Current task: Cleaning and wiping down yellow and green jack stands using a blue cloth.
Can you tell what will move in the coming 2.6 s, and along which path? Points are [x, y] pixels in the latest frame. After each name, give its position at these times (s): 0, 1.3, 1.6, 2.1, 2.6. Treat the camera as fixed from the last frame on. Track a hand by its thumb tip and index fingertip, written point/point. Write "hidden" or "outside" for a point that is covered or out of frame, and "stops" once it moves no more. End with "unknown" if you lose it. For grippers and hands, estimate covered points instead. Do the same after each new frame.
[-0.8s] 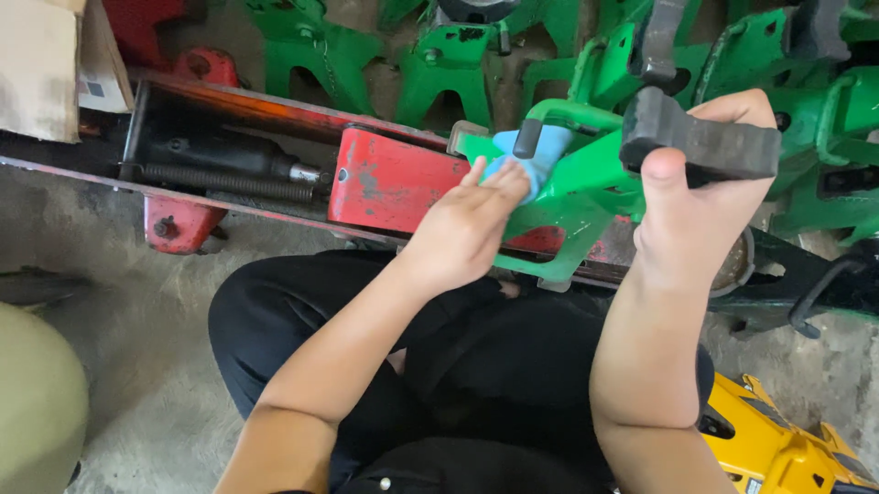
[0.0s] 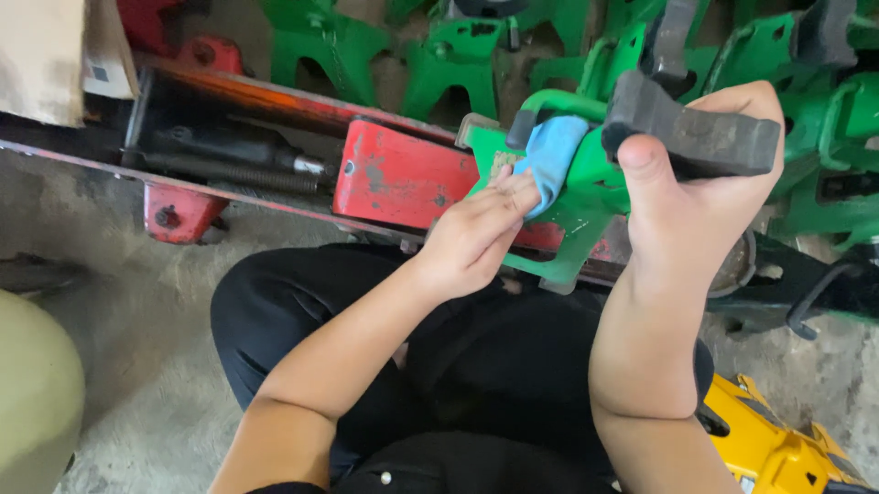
blue cloth: [552, 158] [518, 159] [520, 157] [431, 192] [443, 195]
green jack stand with black saddle: [591, 172] [561, 166] [561, 166] [557, 171] [543, 180]
left hand: [513, 222]/[538, 192] [488, 217]/[509, 190] [487, 212]/[510, 185] [428, 252]/[441, 215] [458, 248]/[455, 208]
right hand: [628, 164]/[684, 139] [576, 179]/[648, 120] [594, 169]/[652, 119] [605, 147]/[663, 112] [577, 132]/[644, 60]

